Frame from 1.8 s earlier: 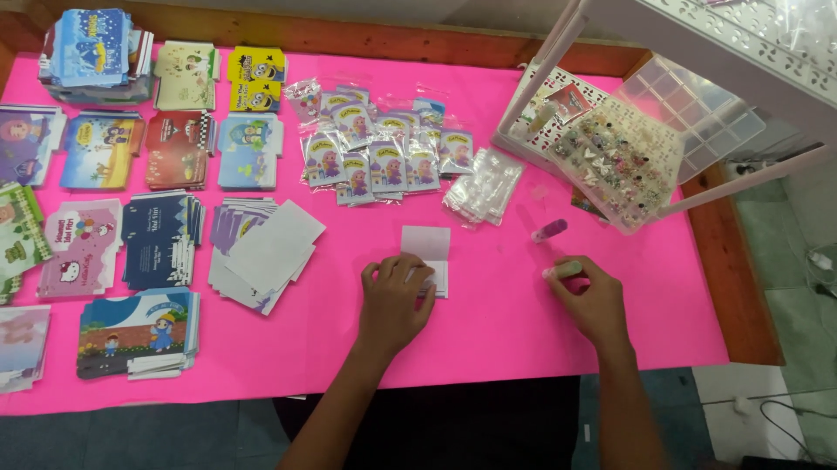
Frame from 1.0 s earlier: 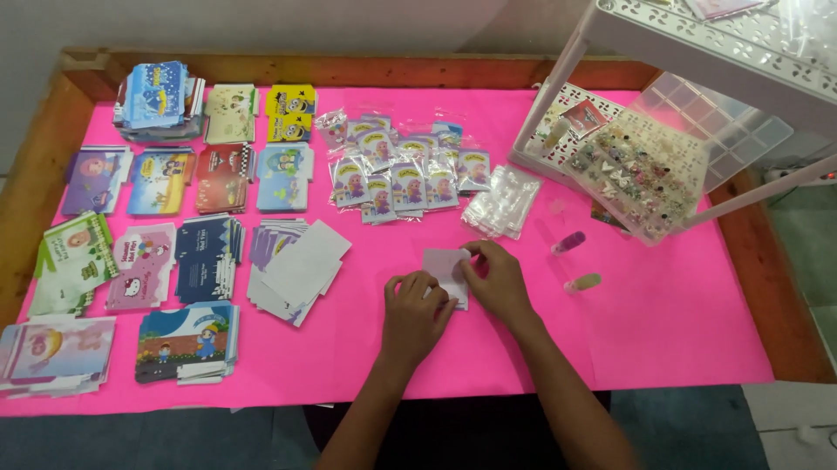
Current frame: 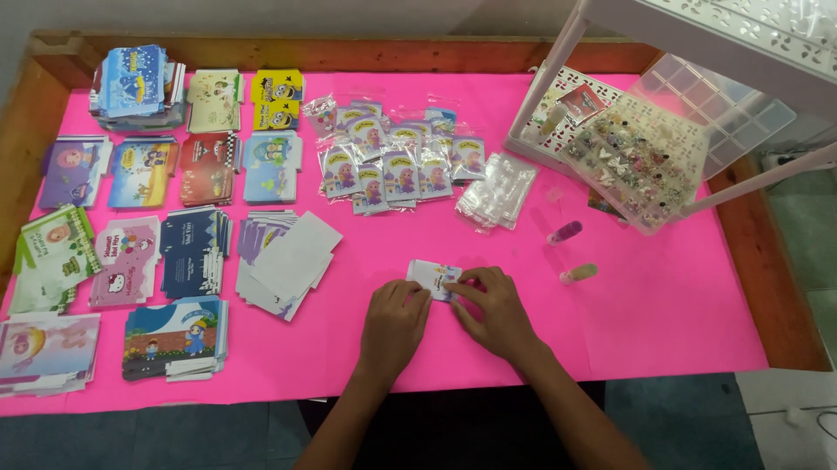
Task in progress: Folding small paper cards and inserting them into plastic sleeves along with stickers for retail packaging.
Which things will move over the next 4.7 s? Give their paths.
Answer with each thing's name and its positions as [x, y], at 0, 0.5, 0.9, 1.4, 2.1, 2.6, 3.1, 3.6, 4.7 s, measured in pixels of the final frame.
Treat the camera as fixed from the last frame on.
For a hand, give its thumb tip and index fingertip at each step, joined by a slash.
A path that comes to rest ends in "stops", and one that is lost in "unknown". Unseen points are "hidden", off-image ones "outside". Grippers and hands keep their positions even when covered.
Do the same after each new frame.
left hand: [428, 298]/[428, 295] [419, 287]/[415, 280] [415, 290]/[416, 283] [421, 300]/[428, 299] [432, 290]/[438, 271] [432, 293]/[421, 261] [418, 289]/[419, 262] [419, 290]/[412, 254] [426, 268]/[419, 267]
right hand: [453, 302]/[447, 290] [453, 298]/[454, 269] [446, 305]/[448, 275] [444, 309]/[440, 281] [448, 311]/[441, 290] [448, 316]/[445, 284] [428, 326]/[439, 280] [447, 289]/[451, 271] [447, 271]/[442, 276]

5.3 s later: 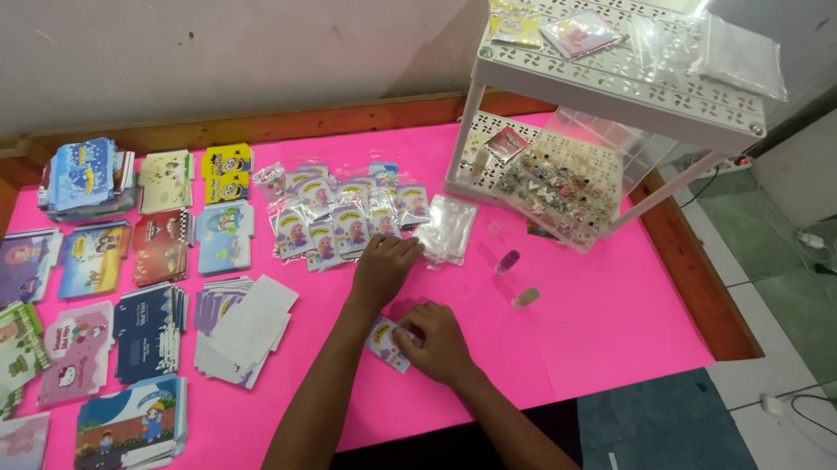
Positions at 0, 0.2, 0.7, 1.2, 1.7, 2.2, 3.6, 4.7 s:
purple printed paper card: [394, 345] [393, 345] [399, 327] [397, 337] [408, 316] [375, 277] [375, 334] [392, 270]
clear plastic sleeve: hidden [428, 247] [407, 272] [387, 311] [370, 326] [375, 337] [376, 337] [392, 269]
left hand: [414, 252]/[418, 251] [411, 251]/[412, 255] [381, 270]/[391, 257] [364, 307]/[368, 283] [349, 310]/[361, 305] [366, 313]/[373, 308] [362, 312]/[374, 310] [325, 311]/[337, 295]
right hand: [394, 332]/[399, 331] [394, 333]/[400, 333] [409, 322]/[411, 318] [408, 333]/[405, 331] [418, 314]/[415, 319] [380, 281]/[386, 285] [374, 321]/[372, 307] [402, 264]/[407, 255]

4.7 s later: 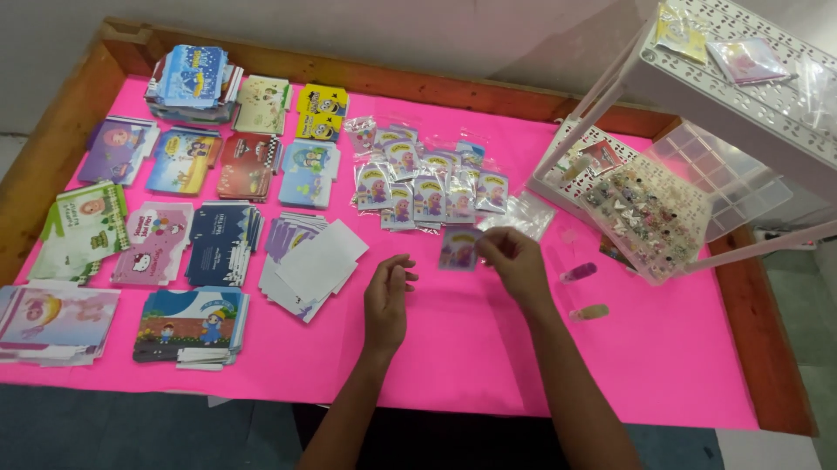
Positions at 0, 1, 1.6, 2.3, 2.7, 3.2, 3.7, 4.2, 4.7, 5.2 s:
purple printed paper card: [460, 249] [463, 187] stops
purple printed paper card: [322, 261] [316, 258] [369, 234] [459, 283] [447, 316] [437, 314] [434, 334] [458, 292] [439, 276] [435, 271]
clear plastic sleeve: [460, 248] [463, 186] stops
left hand: [397, 269]/[409, 258] [378, 256]/[357, 243] [356, 235]/[361, 238] [399, 256]/[403, 272] [438, 281]/[439, 269] [426, 281]/[434, 275] [430, 283]/[428, 277] [429, 290]/[425, 291] [424, 316]/[425, 309] [427, 304]/[428, 298]
right hand: [475, 246]/[480, 238] [435, 296]/[428, 283] [441, 295]/[437, 278] [484, 286]/[478, 280] [459, 281]/[454, 270] [452, 284]/[451, 277] [448, 289]/[449, 282] [441, 317]/[442, 305] [443, 316]/[446, 312] [451, 308]/[451, 303]

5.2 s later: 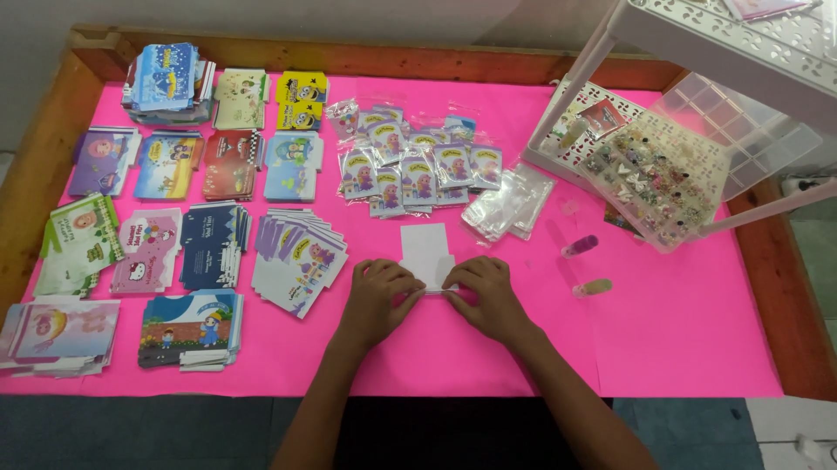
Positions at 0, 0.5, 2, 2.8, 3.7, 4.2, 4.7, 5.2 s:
left hand: [420, 293]/[422, 286] [419, 287]/[420, 277] [409, 309]/[403, 300] [433, 312]/[427, 294] [429, 300]/[425, 300] [428, 304]/[418, 290] [422, 299]/[416, 301] [417, 297]/[419, 290]

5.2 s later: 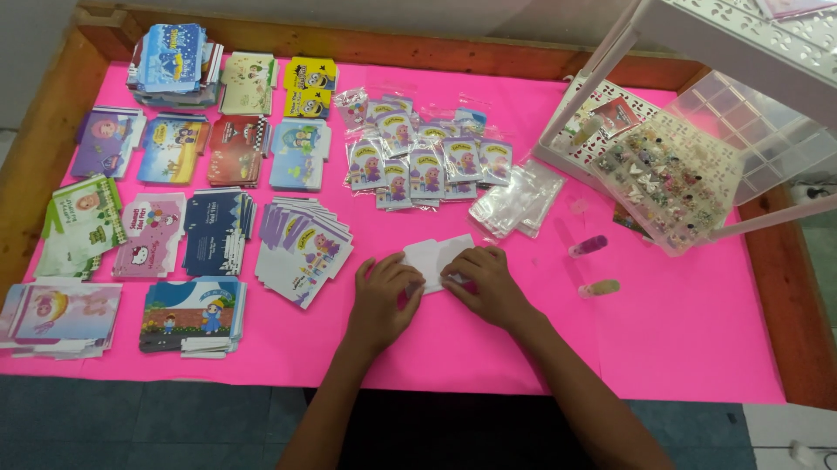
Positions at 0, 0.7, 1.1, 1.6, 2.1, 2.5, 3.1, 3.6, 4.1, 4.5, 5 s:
left hand: [421, 291]/[423, 284] [446, 318]/[441, 297] [445, 312]/[435, 292] [428, 312]/[418, 298] [417, 313]/[416, 299] [413, 314]/[414, 299] [418, 313]/[422, 288] [432, 310]/[430, 293] [434, 312]/[431, 289] [438, 310]/[435, 285] [430, 310]/[429, 288]
right hand: [445, 283]/[445, 276] [445, 284]/[445, 275] [444, 283]/[445, 275] [445, 282]/[446, 278] [446, 282]/[444, 270] [450, 283]/[445, 267] [441, 288]/[440, 277] [465, 268]/[476, 248] [453, 256]/[465, 236] [456, 268]/[452, 256] [442, 291]/[439, 277]

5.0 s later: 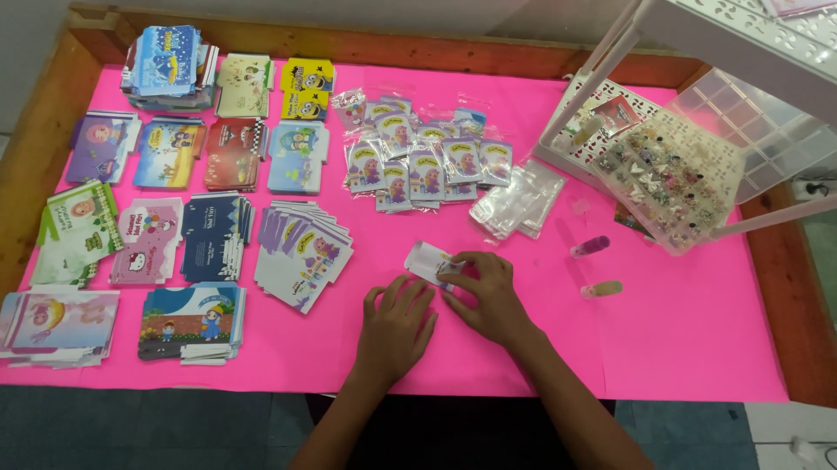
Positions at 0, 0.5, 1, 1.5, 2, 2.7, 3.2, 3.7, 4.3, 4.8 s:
left hand: [433, 314]/[431, 292] [412, 277]/[420, 264] [415, 273]/[419, 267] [430, 273]/[435, 252] [429, 273]/[434, 252] [430, 271]/[435, 254] [405, 275]/[434, 252] [418, 270]/[434, 246] [429, 260]/[429, 247] [424, 259]/[424, 254]
right hand: [445, 295]/[441, 280] [446, 291]/[439, 279] [446, 290]/[439, 281] [445, 291]/[439, 277] [443, 281]/[447, 252] [455, 278]/[465, 251] [443, 279]/[446, 254] [442, 290]/[444, 260] [463, 255]/[459, 253] [594, 267]/[623, 246]

